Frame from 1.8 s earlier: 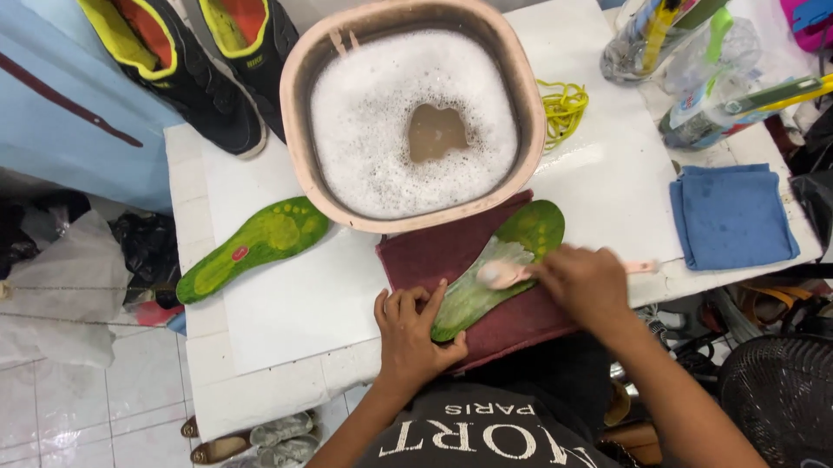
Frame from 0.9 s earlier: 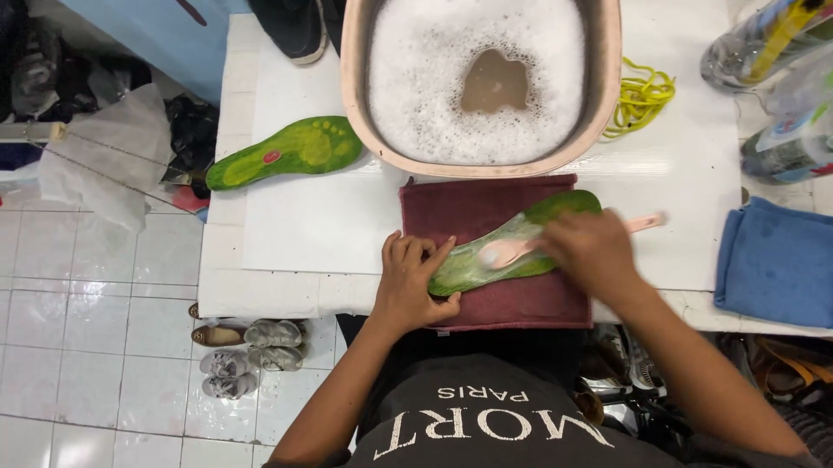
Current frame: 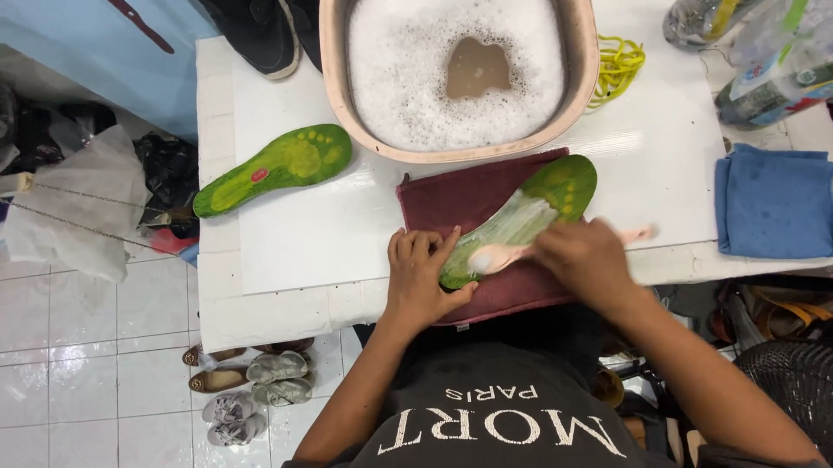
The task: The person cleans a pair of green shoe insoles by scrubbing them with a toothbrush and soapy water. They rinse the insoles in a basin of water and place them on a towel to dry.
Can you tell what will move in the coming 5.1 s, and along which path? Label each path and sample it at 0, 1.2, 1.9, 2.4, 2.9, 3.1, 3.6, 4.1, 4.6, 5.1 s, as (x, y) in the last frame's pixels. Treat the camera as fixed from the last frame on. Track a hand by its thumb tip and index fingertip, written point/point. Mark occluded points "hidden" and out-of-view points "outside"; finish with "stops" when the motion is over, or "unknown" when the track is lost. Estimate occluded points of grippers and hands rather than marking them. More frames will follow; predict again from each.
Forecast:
pink scrubbing brush: (557, 247) (585, 228) (577, 240) (587, 230) (585, 237) (571, 256) (601, 234) (595, 271) (620, 255) (629, 236)
green shoe insole: (518, 225) (525, 230) (523, 224) (521, 230) (504, 241) (508, 238) (505, 234) (512, 235) stops
left hand: (469, 286)/(458, 229) (481, 288)/(470, 236) (480, 287)/(470, 240) (482, 286)/(469, 243) (482, 311)/(449, 258) (489, 287)/(477, 253) (490, 287)/(465, 239) (490, 285)/(470, 242) (489, 285)/(473, 244) (492, 284)/(477, 248)
right hand: (536, 239)/(554, 246) (566, 221)/(578, 225) (565, 225)/(575, 228) (565, 220)/(577, 225) (560, 233)/(570, 228) (545, 254)/(546, 244) (569, 250)/(565, 247) (585, 252)/(588, 255) (602, 248)/(600, 246) (597, 239)/(596, 235)

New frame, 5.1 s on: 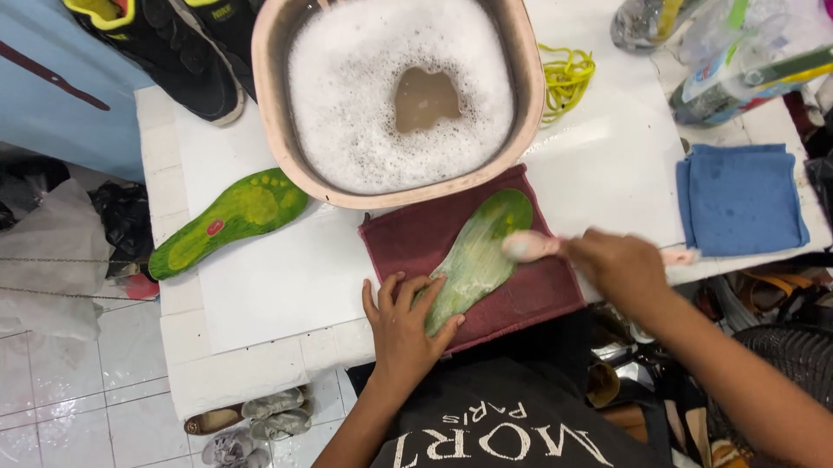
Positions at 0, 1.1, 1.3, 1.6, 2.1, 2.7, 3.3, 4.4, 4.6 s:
pink scrubbing brush: (594, 251) (554, 231) (570, 217) (571, 225) (505, 288) (514, 272) (556, 252) (483, 256) (493, 263)
green shoe insole: (476, 264) (473, 265) (474, 265) (468, 267) (466, 262) (464, 262) stops
left hand: (461, 315)/(442, 279) (461, 316)/(441, 281) (459, 317)/(441, 280) (459, 327)/(434, 281) (438, 333)/(404, 296) stops
right hand: (563, 256)/(562, 252) (521, 234)/(524, 230) (531, 226)/(535, 222) (534, 229)/(536, 229) (492, 283)/(487, 280) (492, 269)/(491, 267) (519, 259)/(523, 257) (455, 281)/(456, 281) (474, 274)/(476, 271)

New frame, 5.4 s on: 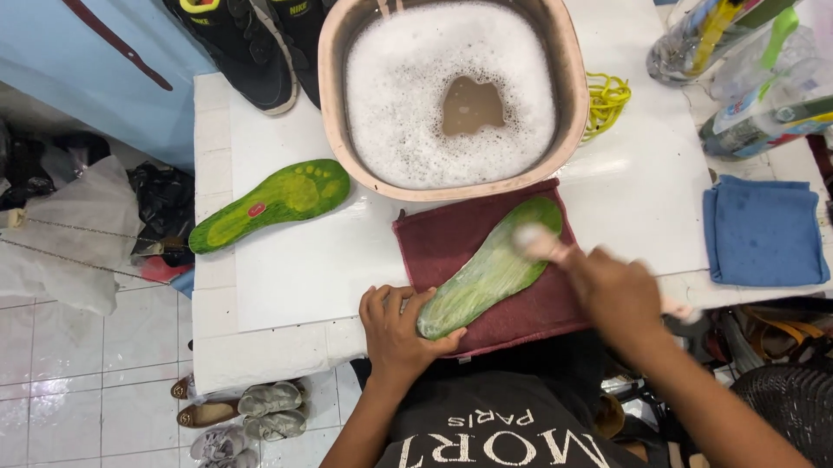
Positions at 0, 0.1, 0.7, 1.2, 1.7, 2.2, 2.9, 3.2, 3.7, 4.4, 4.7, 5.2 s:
pink scrubbing brush: (599, 273) (574, 311) (626, 271) (608, 258) (562, 278) (582, 264) (579, 247) (577, 243) (580, 273) (610, 232) (583, 277) (594, 260)
green shoe insole: (491, 269) (493, 272) (491, 272) (491, 269) (495, 266) (492, 270) (491, 273) (488, 272) (490, 267) (478, 263) (463, 261) (463, 261)
left hand: (466, 328)/(429, 294) (464, 327)/(429, 294) (465, 329)/(430, 295) (466, 327)/(430, 293) (465, 327)/(431, 294) (465, 327)/(430, 293) (465, 326)/(430, 294) (463, 328)/(429, 295) (463, 327)/(428, 295) (458, 289)/(451, 254) (491, 278)/(477, 246) (494, 286)/(475, 243)
right hand: (559, 279)/(569, 278) (554, 294)/(563, 297) (585, 270)/(591, 267) (573, 256)/(581, 253) (544, 270)/(546, 264) (555, 264)/(554, 259) (554, 237)/(560, 238) (546, 236)/(556, 237) (559, 264)/(563, 257) (572, 229)/(588, 228) (549, 265)/(572, 268) (552, 259)/(579, 256)

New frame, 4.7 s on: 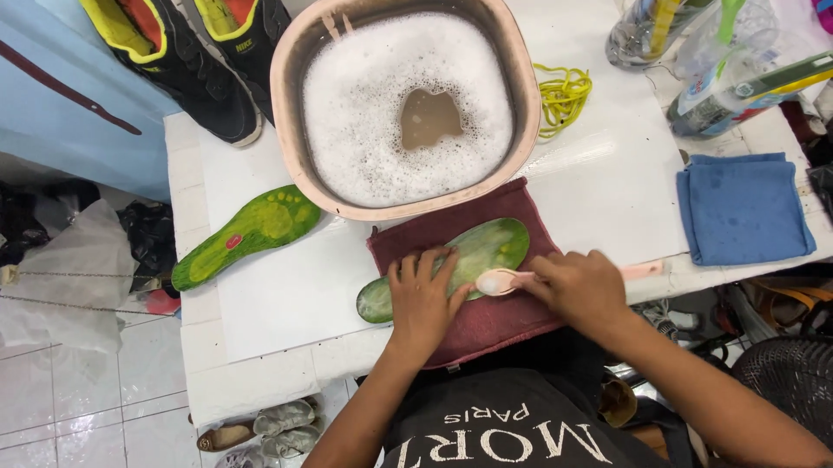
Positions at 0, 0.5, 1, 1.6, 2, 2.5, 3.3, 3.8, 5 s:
pink scrubbing brush: (565, 276) (575, 257) (571, 244) (588, 222) (540, 102) (501, 104) (577, 186) (548, 297) (569, 242)
green shoe insole: (444, 272) (444, 271) (444, 271) (444, 272) (443, 276) (445, 274) (461, 274) (484, 262) (476, 272)
left hand: (472, 286)/(456, 255) (477, 293)/(454, 252) (476, 293)/(455, 253) (476, 294)/(454, 255) (449, 296)/(426, 258) (446, 290)/(431, 255) (437, 326)/(401, 288) (460, 330)/(429, 293) (458, 331)/(421, 307)
right hand: (530, 267)/(554, 267) (533, 260)/(560, 255) (539, 243)/(561, 238) (542, 229)/(571, 226) (506, 106)/(514, 101) (471, 112)/(469, 107) (545, 178)/(547, 158) (529, 287)/(516, 275) (539, 256)/(522, 226)

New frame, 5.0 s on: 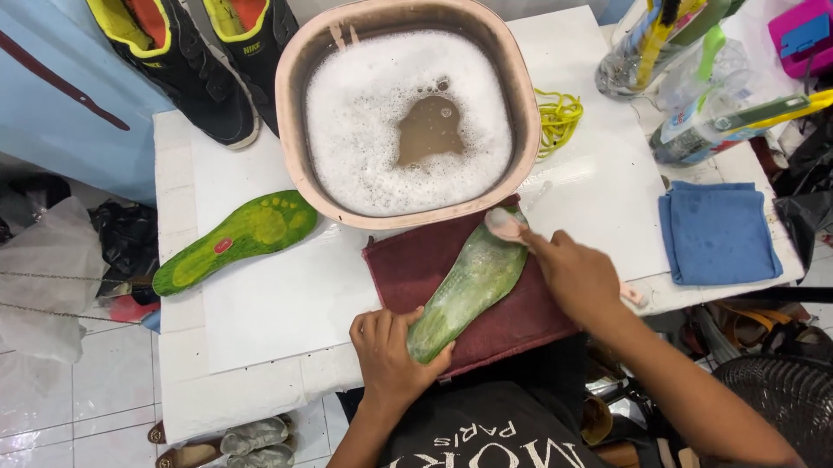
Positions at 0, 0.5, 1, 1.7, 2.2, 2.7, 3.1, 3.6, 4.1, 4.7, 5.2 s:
pink scrubbing brush: (560, 257) (563, 250) (563, 245) (515, 309) (542, 278) (542, 291) (514, 319) (534, 299) (550, 315) (565, 300) (570, 293)
left hand: (451, 342)/(415, 317) (444, 345)/(412, 319) (444, 344)/(411, 320) (444, 343)/(411, 318) (445, 344)/(414, 317) (444, 347)/(413, 314) (437, 352)/(405, 313) (437, 350)/(404, 314) (438, 350)/(408, 315) (439, 351)/(405, 318) (446, 342)/(415, 303)
right hand: (531, 270)/(515, 241) (530, 259)/(516, 232) (531, 253)/(516, 224) (515, 299)/(481, 268) (513, 291)/(489, 271) (512, 291)/(498, 278) (491, 316)/(479, 301) (501, 307)/(483, 293) (525, 314)/(511, 299) (528, 298)/(522, 283) (532, 301)/(519, 287)

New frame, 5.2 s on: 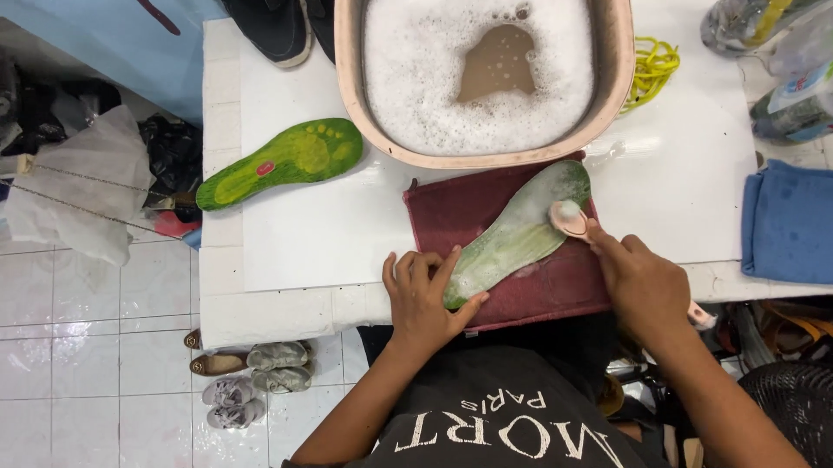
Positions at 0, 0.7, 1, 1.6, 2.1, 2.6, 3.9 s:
pink scrubbing brush: (627, 265) (601, 288) (612, 270) (596, 254) (584, 260) (622, 240) (544, 314)
left hand: (483, 296)/(458, 252) (484, 295)/(460, 252) (484, 294)/(459, 251) (484, 296)/(458, 252) (485, 298)/(459, 253) (485, 297)/(458, 251) (470, 314)/(451, 255)
right hand: (582, 268)/(571, 251) (587, 271)/(571, 253) (591, 256)/(584, 242) (578, 241)/(569, 223) (570, 246)/(554, 225) (585, 243)/(574, 223) (528, 303)/(509, 288)

